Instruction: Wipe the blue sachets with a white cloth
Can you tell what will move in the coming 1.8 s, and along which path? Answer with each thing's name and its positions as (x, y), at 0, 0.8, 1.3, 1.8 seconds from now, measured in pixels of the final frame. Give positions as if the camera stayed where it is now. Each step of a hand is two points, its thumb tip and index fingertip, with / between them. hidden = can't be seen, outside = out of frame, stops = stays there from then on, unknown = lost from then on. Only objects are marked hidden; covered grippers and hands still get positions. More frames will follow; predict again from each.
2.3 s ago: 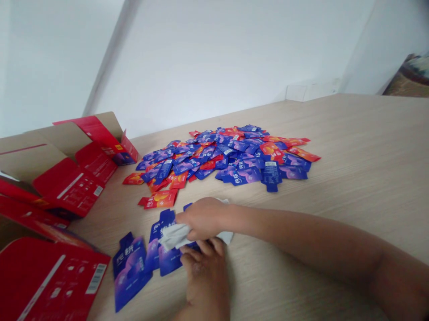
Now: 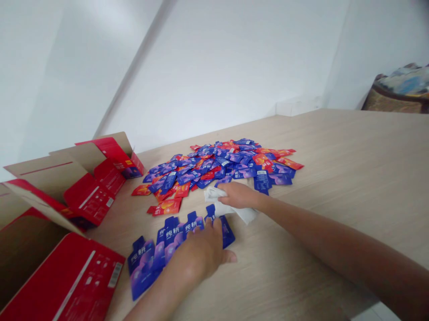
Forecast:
white cloth: (217, 197) (211, 210) (211, 210) (211, 215)
right hand: (220, 199)/(220, 194) (219, 215)/(213, 208) (219, 213)/(214, 207) (219, 217)/(213, 209)

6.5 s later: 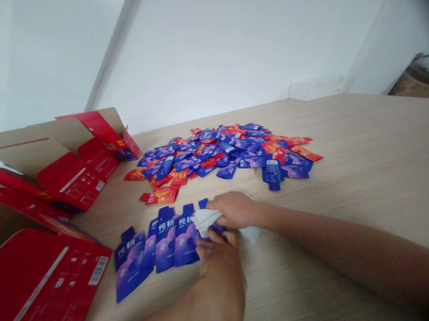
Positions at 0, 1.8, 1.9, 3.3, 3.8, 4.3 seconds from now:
white cloth: (208, 220) (208, 220) (211, 213) (204, 224) (202, 206) (202, 221)
right hand: (219, 222)/(210, 213) (219, 223)/(212, 214) (220, 216)/(214, 206) (215, 228)/(211, 219) (209, 215)/(201, 200) (211, 221)/(206, 215)

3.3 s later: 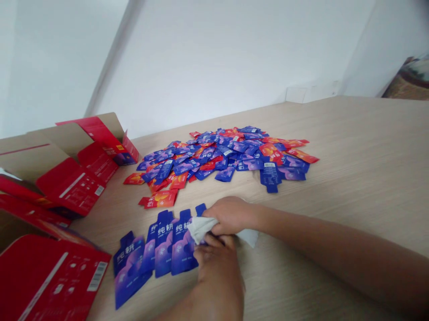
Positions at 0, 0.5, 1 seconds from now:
white cloth: (203, 227) (201, 209) (201, 224)
right hand: (214, 231)/(210, 223) (208, 218)/(200, 203) (210, 225)/(205, 218)

